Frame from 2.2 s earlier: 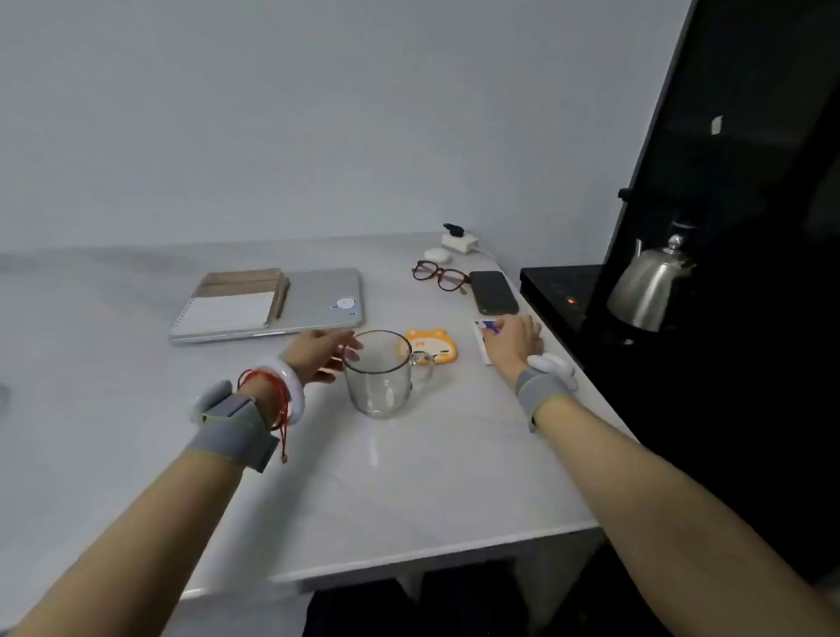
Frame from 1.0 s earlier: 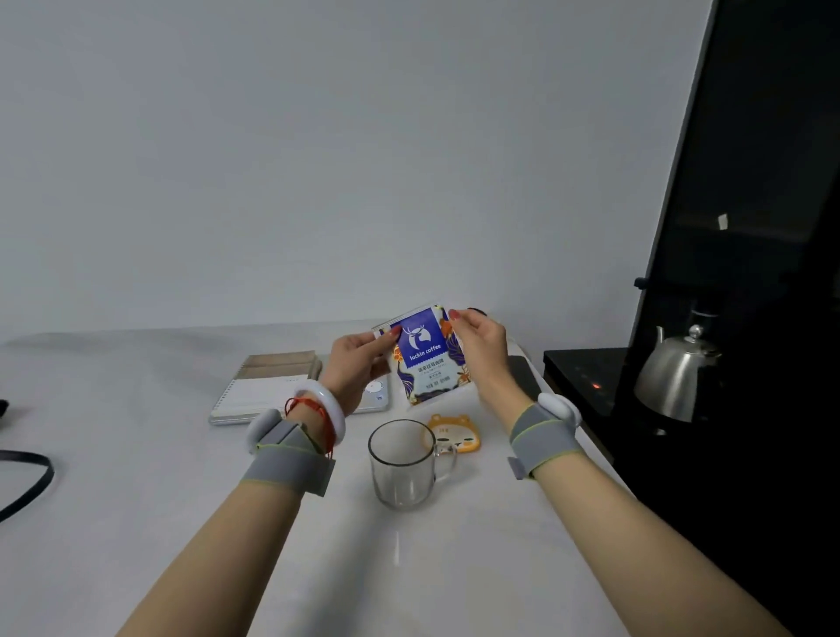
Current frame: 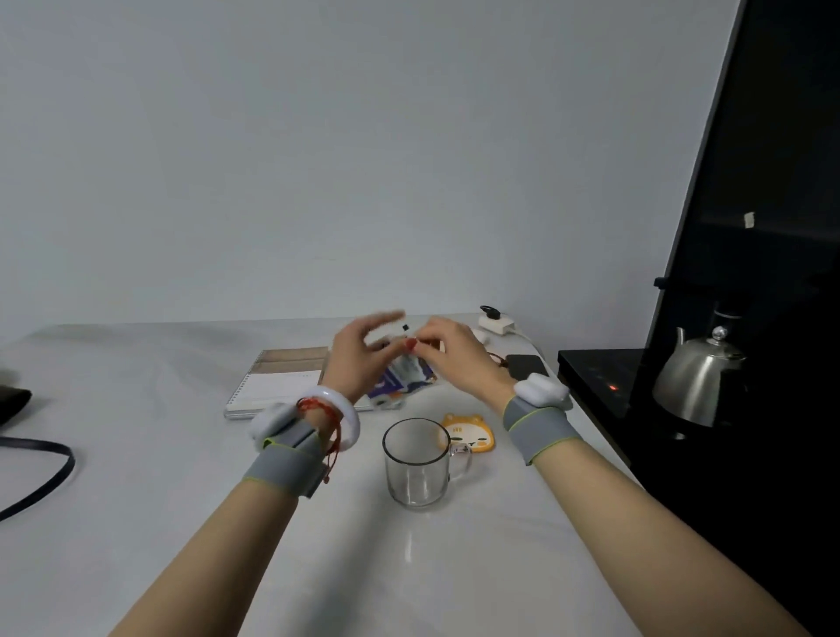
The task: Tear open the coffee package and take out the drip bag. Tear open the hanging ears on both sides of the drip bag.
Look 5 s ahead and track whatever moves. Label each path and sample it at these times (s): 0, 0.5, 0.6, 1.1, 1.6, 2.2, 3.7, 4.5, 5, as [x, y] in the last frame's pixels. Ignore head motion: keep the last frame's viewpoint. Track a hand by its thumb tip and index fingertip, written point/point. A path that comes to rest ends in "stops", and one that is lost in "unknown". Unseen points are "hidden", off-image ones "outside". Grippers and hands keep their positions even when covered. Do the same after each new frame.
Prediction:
purple and white coffee package: [404, 372] [397, 381] [401, 373] [395, 382] [382, 374] [395, 376] [393, 353] [360, 407] [364, 428]
white drip coffee bag: hidden hidden hidden hidden hidden hidden [410, 348] [416, 352] [416, 365]
left hand: [407, 339]/[397, 311] [400, 318]/[398, 336] [396, 315]/[399, 334] [391, 314]/[397, 329] [351, 335]/[358, 348] [304, 360]/[317, 371] [399, 341]/[392, 358] [374, 419]/[349, 418] [409, 356]/[405, 352]
right hand: [412, 340]/[414, 353] [402, 331]/[405, 341] [402, 329]/[404, 337] [397, 342]/[408, 358] [392, 350]/[397, 359] [422, 345]/[431, 358] [404, 356]/[408, 340] [435, 347]/[430, 343] [427, 351]/[425, 348]

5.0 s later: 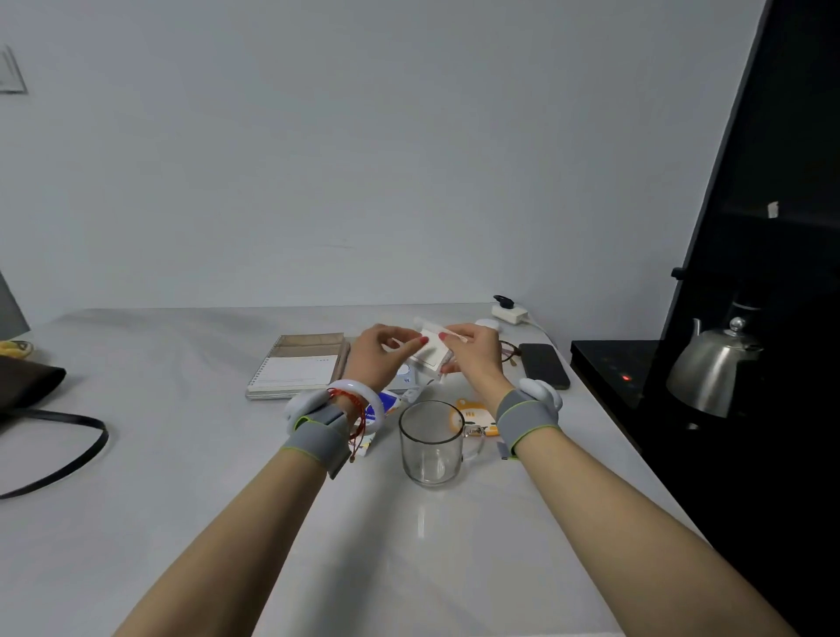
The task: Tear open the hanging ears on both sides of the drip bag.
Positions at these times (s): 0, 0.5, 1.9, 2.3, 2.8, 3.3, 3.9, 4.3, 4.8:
white drip coffee bag: [432, 349] [422, 350] [422, 359] [423, 353] [413, 347] [412, 351] [414, 359] [419, 364] [422, 360]
left hand: [425, 340]/[421, 337] [414, 345]/[416, 352] [409, 340]/[405, 337] [412, 328]/[409, 327] [406, 330]/[404, 328] [406, 334]/[403, 332] [407, 338]/[405, 336] [413, 342]/[409, 340] [413, 345]/[417, 347]
right hand: [442, 336]/[440, 333] [427, 339]/[429, 337] [429, 333]/[430, 340] [430, 317]/[435, 325] [435, 346]/[437, 341] [432, 352]/[433, 332] [425, 365]/[433, 339] [428, 336]/[430, 319] [420, 324]/[423, 331]

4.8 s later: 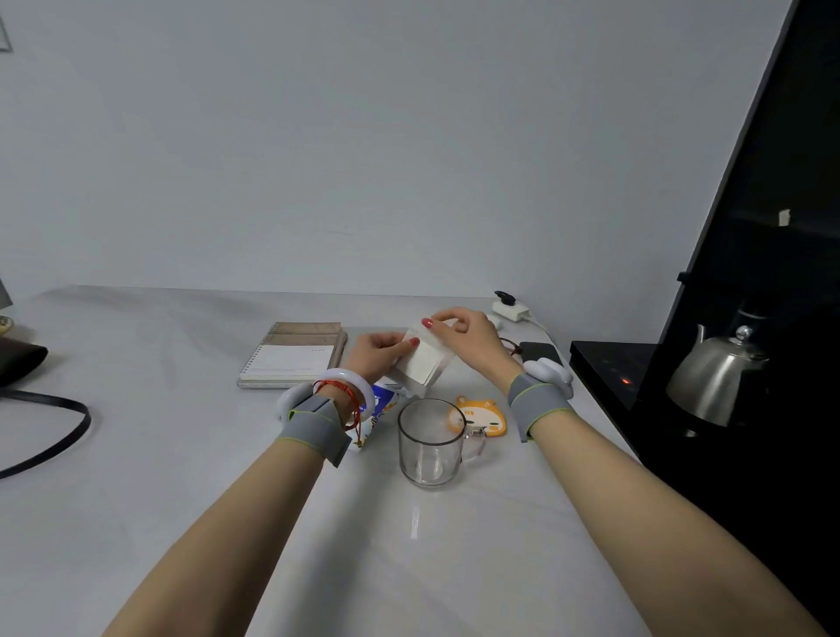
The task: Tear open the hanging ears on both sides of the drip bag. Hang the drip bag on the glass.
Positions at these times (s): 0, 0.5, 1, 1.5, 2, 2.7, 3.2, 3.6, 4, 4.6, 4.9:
white drip coffee bag: [424, 356] [417, 361] [416, 364] [420, 356] [421, 358] [434, 356] [427, 355] [423, 355] [424, 360] [420, 371] [402, 366]
white filter paper strip: hidden hidden hidden hidden hidden hidden hidden hidden [426, 311] [455, 322] hidden
left hand: [415, 340]/[419, 343] [413, 330]/[419, 335] [415, 329]/[420, 340] [413, 328]/[421, 335] [418, 325]/[422, 332] [437, 335]/[439, 341] [431, 338]/[430, 350] [433, 340]/[429, 349] [435, 339]/[429, 351] [428, 348]/[418, 364] [408, 342]/[394, 361]
right hand: [423, 319]/[426, 327] [420, 330]/[422, 331] [423, 329]/[417, 328] [433, 324]/[426, 323] [428, 328]/[425, 331] [429, 317]/[427, 320] [430, 317]/[428, 331] [425, 327]/[426, 336] [431, 317]/[428, 327] [461, 328]/[458, 332] [456, 410]/[463, 406]

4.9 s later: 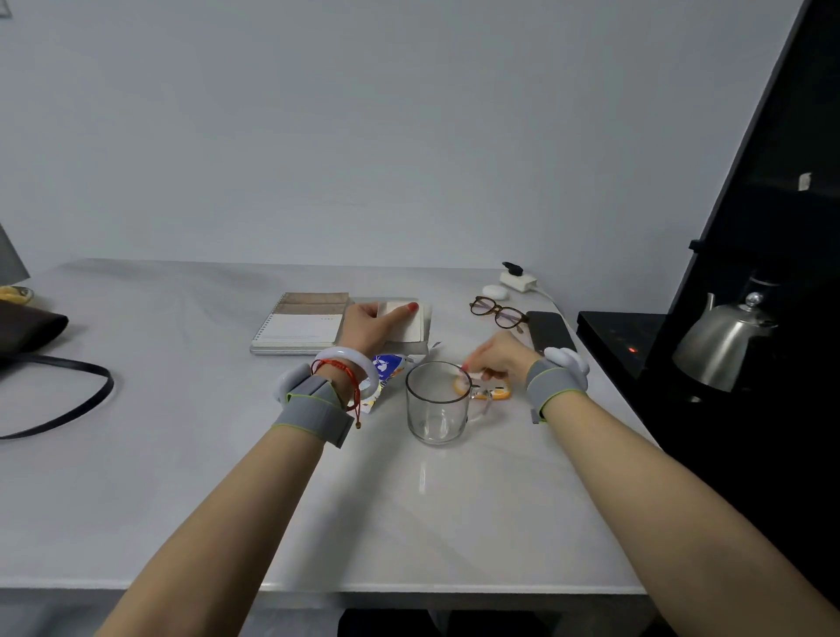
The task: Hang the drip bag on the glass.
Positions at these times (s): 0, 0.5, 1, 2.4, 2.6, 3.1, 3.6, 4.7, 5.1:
white drip coffee bag: [408, 327] [417, 326] [426, 318] [429, 316] [428, 316] [431, 321] [433, 333] [442, 360] [442, 367]
left hand: [414, 304]/[400, 322] [425, 300]/[411, 322] [410, 298]/[418, 308] [420, 317]/[421, 319] [419, 316]/[421, 318] [423, 317]/[428, 321] [426, 327]/[426, 326] [407, 360]/[403, 362] [401, 364]/[402, 365]
right hand: [462, 372]/[468, 369] [455, 309]/[448, 330] [441, 312]/[444, 324] [427, 296]/[424, 306] [432, 299]/[424, 305] [435, 307]/[433, 310] [439, 317]/[446, 321] [467, 349]/[472, 352] [469, 354]/[480, 357]

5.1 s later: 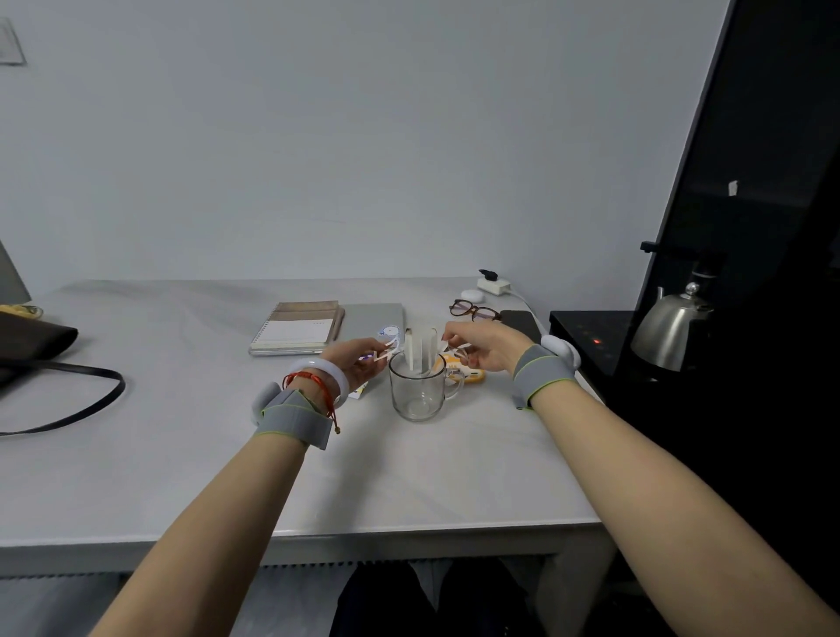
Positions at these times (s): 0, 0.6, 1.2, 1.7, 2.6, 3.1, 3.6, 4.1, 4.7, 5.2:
left hand: [385, 351]/[385, 351] [384, 374]/[379, 368] [394, 365]/[380, 366] [388, 370]/[386, 366] [397, 347]/[387, 363] [420, 372]/[414, 363] [419, 367]/[410, 359] [416, 359]/[406, 356] [410, 358]/[404, 362] [406, 357]/[401, 368]
right hand: [443, 341]/[452, 341] [448, 353]/[455, 355] [437, 350]/[446, 357] [435, 349]/[441, 354] [438, 358]/[445, 364] [442, 354]/[451, 359] [445, 348]/[443, 362] [459, 356]/[448, 343] [451, 348]/[442, 346] [454, 353]/[443, 351]

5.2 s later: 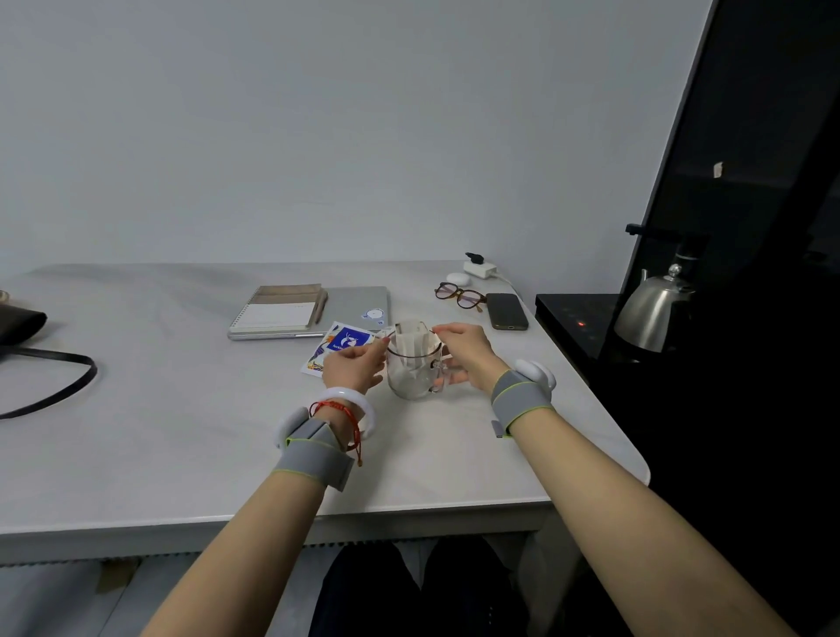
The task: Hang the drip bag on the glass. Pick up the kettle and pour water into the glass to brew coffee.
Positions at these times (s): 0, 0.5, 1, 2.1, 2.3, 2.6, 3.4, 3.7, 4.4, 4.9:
white drip coffee bag: [412, 343] [414, 342] [414, 339] [529, 295] [559, 288] [589, 284] [593, 293] [589, 295] [559, 293] [490, 307]
clear glass mug: [415, 366] [415, 366] [417, 364] [524, 318] [553, 310] [582, 306] [584, 316] [580, 318] [551, 317] [485, 334]
stainless steel kettle: [652, 311] [652, 311] [652, 311] [652, 311] [652, 311] [652, 311] [654, 310] [661, 296] [620, 294] [556, 287]
left hand: [387, 338]/[383, 349] [393, 329]/[382, 339] [432, 342]/[392, 314] [543, 329]/[530, 302] [583, 316]/[557, 293] [604, 311]/[583, 286] [603, 319]/[580, 296] [599, 322]/[576, 297] [578, 321]/[553, 299] [510, 346]/[499, 320]
right hand: [436, 334]/[425, 332] [432, 322]/[432, 340] [426, 308]/[425, 317] [580, 290]/[570, 288] [626, 294]/[625, 290] [681, 300]/[707, 310] [700, 295]/[669, 314] [720, 288]/[686, 303] [692, 275]/[669, 294] [628, 259]/[609, 273]

